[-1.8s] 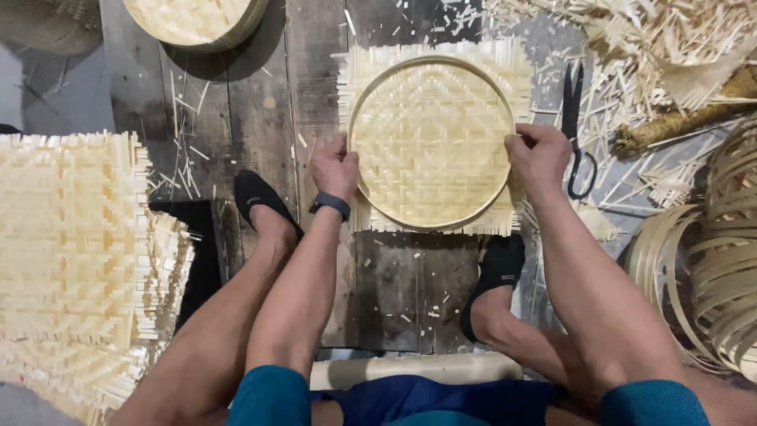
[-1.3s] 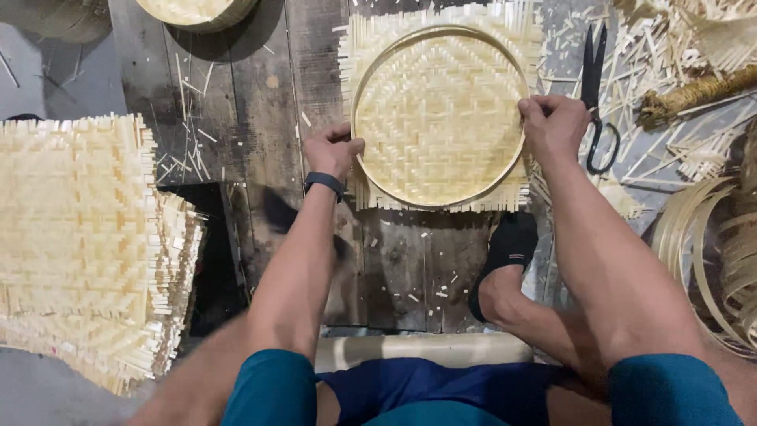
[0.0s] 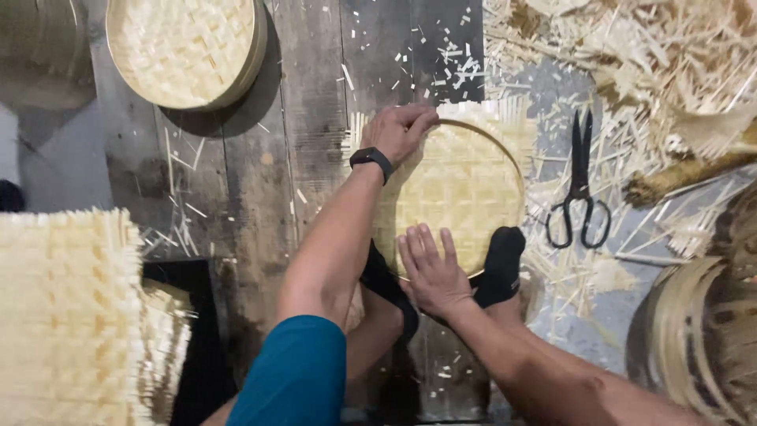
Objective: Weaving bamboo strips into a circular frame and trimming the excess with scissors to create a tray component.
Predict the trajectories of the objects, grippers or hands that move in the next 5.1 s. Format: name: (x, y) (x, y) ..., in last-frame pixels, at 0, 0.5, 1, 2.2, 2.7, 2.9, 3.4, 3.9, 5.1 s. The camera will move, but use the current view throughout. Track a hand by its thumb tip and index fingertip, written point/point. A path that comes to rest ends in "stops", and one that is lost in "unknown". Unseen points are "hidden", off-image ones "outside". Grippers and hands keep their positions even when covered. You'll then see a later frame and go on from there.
woven bamboo mat: (447, 189) (440, 208) (436, 214) (421, 214) (427, 221) (427, 224) (416, 218) (422, 229) (416, 226)
bamboo hoop: (440, 199) (440, 209) (436, 214) (420, 213) (426, 220) (427, 223) (416, 219) (421, 231) (415, 228)
round wooden mold: hidden hidden hidden hidden (426, 220) (427, 223) (416, 220) (421, 231) (414, 230)
black scissors: (580, 187) (580, 187) (580, 187) (580, 187) (580, 187) (569, 198) (569, 239) (516, 199) (486, 182)
left hand: (434, 119)/(435, 118) (427, 117)/(424, 123) (387, 130)/(379, 144) (329, 192)/(340, 198) (338, 184)/(345, 186) (441, 194)/(373, 186) (467, 232)/(429, 179) (463, 256)/(442, 197) (477, 232)/(421, 201)
right hand: (404, 285)/(403, 239) (451, 120)/(452, 136) (495, 140)/(496, 164) (514, 188)/(484, 196) (526, 205)/(502, 204) (555, 220)/(570, 214) (543, 264)/(571, 260) (538, 219)/(553, 225) (512, 208)/(530, 185)

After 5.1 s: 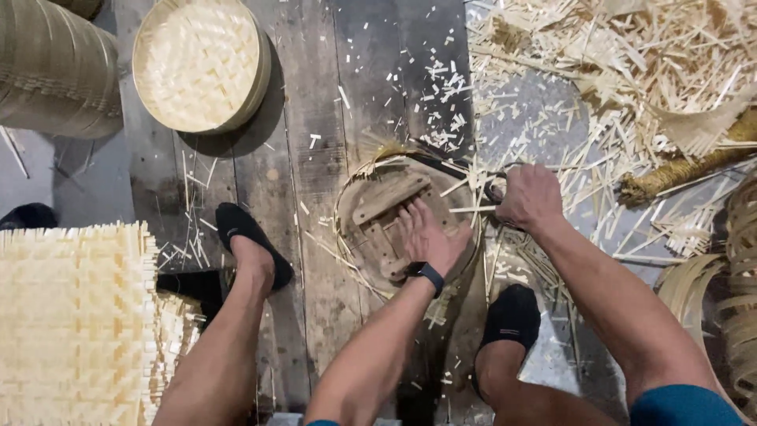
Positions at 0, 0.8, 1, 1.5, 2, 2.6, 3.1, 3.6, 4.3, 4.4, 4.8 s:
black scissors: (473, 178) (481, 187) (472, 179) (471, 176) (476, 182) (478, 186) (471, 185) (490, 206) (498, 190) (483, 187) (497, 191)
left hand: (467, 227)/(413, 199) (448, 273)/(423, 215) (446, 274)/(422, 218) (422, 282)/(424, 233) (455, 225)/(402, 188) (445, 247)/(413, 191) (433, 266)/(423, 203) (450, 257)/(414, 207) (450, 234)/(404, 207) (452, 232)/(404, 205) (451, 258)/(416, 212)
right hand: (503, 204)/(519, 181) (506, 212)/(536, 205) (492, 196)/(515, 190) (492, 198)/(518, 181) (490, 209)/(520, 185) (500, 197)/(525, 196) (500, 203)/(520, 188) (514, 228)/(536, 221) (525, 208)/(545, 199) (500, 214)/(532, 200) (522, 210)/(544, 201)

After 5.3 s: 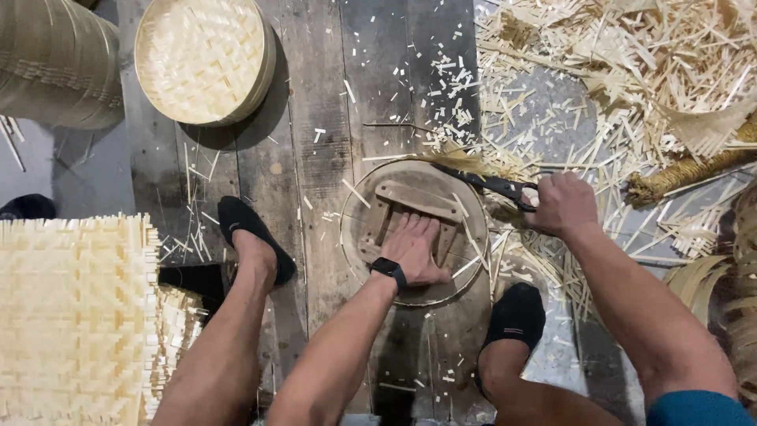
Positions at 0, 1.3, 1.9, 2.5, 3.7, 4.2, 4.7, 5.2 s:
woven bamboo mat: (414, 231) (411, 239) (420, 239) (423, 238) (414, 226) (449, 201) (348, 149) (420, 213)
bamboo hoop: (414, 232) (411, 239) (420, 239) (423, 238) (414, 226) (452, 205) (348, 149) (420, 213)
round wooden mold: (414, 232) (412, 239) (421, 235) (421, 235) (421, 235) (464, 224) (471, 229) (388, 220)
black scissors: (503, 187) (469, 178) (587, 172) (580, 177) stops
left hand: (448, 278)/(434, 220) (407, 286)/(441, 249) (457, 181)/(453, 181) (463, 184)/(452, 180) (382, 284)/(376, 282) (409, 253)/(392, 213) (235, 127)/(262, 166) (366, 149)/(349, 146)
right hand: (522, 198)/(548, 195) (507, 191)/(520, 185) (574, 223)/(620, 202) (486, 237)/(491, 241) (474, 264)/(481, 262) (512, 190)/(469, 186) (509, 215)/(482, 205) (519, 248)/(505, 247)

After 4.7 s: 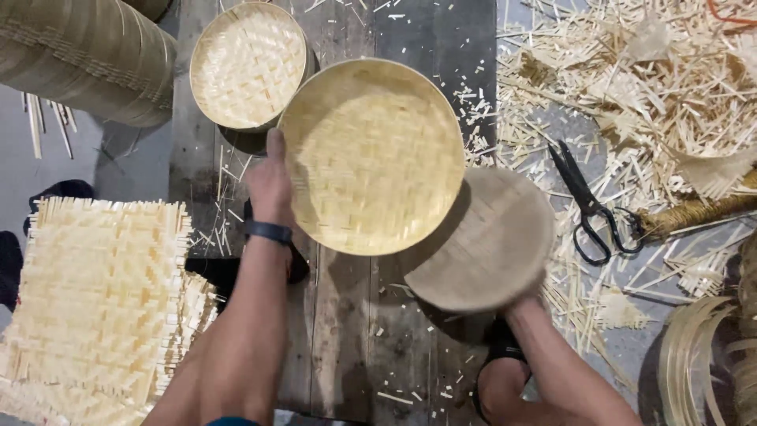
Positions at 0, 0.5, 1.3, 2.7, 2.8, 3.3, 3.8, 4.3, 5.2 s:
woven bamboo mat: (371, 157) (432, 221) (252, 56) (247, 69) stops
bamboo hoop: (371, 157) (432, 221) (246, 55) (235, 73) stops
round wooden mold: (479, 239) (404, 221) stops
woven bamboo mat: (101, 296) (101, 296) (101, 296) (100, 300) (101, 296) (67, 281) outside (436, 223) (469, 235)
left hand: (273, 130)/(290, 168) (387, 161)/(371, 158) (278, 132)/(286, 113) (192, 267)/(156, 272) (191, 259)/(163, 261) (32, 274)/(42, 279) (40, 266)/(12, 229) (411, 255)/(392, 238) (425, 279)/(427, 275)
right hand: (515, 232)/(490, 222) (523, 265)/(510, 264) (521, 295)/(510, 299) (468, 284)/(456, 302) (469, 290)/(457, 307) (486, 282)/(467, 297) (511, 263)/(490, 269) (492, 231)/(507, 232) (429, 260)/(430, 230)

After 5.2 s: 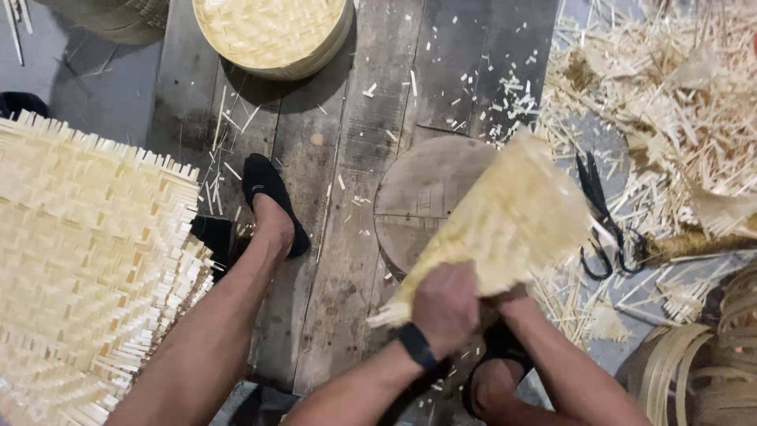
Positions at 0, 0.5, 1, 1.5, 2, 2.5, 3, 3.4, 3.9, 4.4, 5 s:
woven bamboo mat: (497, 231) (441, 203) (433, 185) (450, 193) stops
bamboo hoop: hidden hidden outside outside (624, 353) (587, 402) (508, 147) (483, 182) (492, 216) (488, 178) (467, 144)
left hand: (465, 277)/(468, 274) (377, 201)/(357, 204) (370, 184)/(349, 170) (554, 238)/(568, 195) (497, 243)/(502, 269) (488, 180)/(468, 263) (324, 125)/(359, 137) (347, 118)/(365, 134) (374, 123)/(381, 153) (347, 112)/(372, 142) (342, 134)/(361, 139)
right hand: (455, 252)/(459, 220) (502, 252)/(524, 212) outside outside (579, 235)/(680, 218) (482, 255)/(537, 240) (728, 142)/(669, 118) (636, 170)/(634, 128) (655, 180)/(641, 148) (650, 177)/(613, 161) (593, 175)/(587, 156)

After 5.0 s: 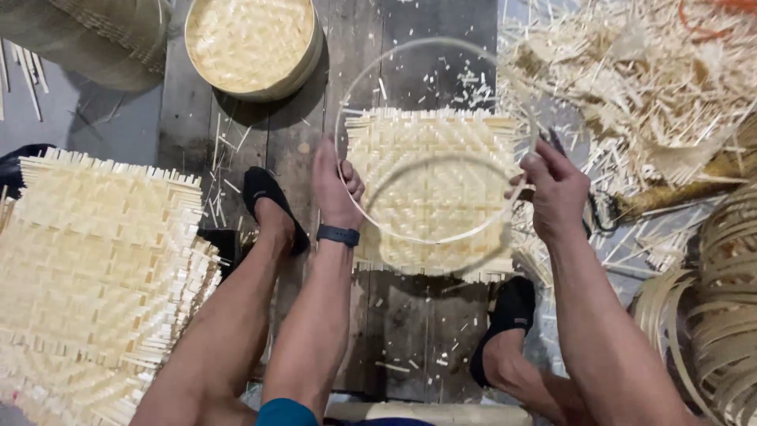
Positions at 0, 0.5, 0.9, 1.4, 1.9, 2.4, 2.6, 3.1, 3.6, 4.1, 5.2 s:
woven bamboo mat: (431, 193) (431, 193) (431, 193) (431, 193) (431, 193) (435, 186) (432, 195) (429, 202) (428, 196) (422, 185) (446, 204)
bamboo hoop: (435, 141) (425, 191) (429, 194) (429, 198) (433, 196) (438, 182) (436, 184) (431, 193) (429, 193) (422, 187) (445, 210)
left hand: (331, 146)/(347, 148) (350, 198)/(348, 192) (354, 199)/(350, 189) (356, 201)/(352, 194) (371, 166)/(365, 150) (433, 117)/(435, 112) (434, 118)/(430, 124) (436, 123)/(417, 145) (389, 127)/(378, 134) (313, 148)/(326, 154) (319, 178)/(339, 180)
right hand: (539, 151)/(533, 140) (496, 191)/(504, 185) (498, 192)/(505, 188) (498, 195)/(502, 193) (445, 224)/(464, 183) (419, 208)/(421, 196) (454, 122)/(453, 119) (479, 144)/(480, 165) (481, 146)/(475, 175) (547, 136)/(547, 137) (555, 178)/(516, 187)

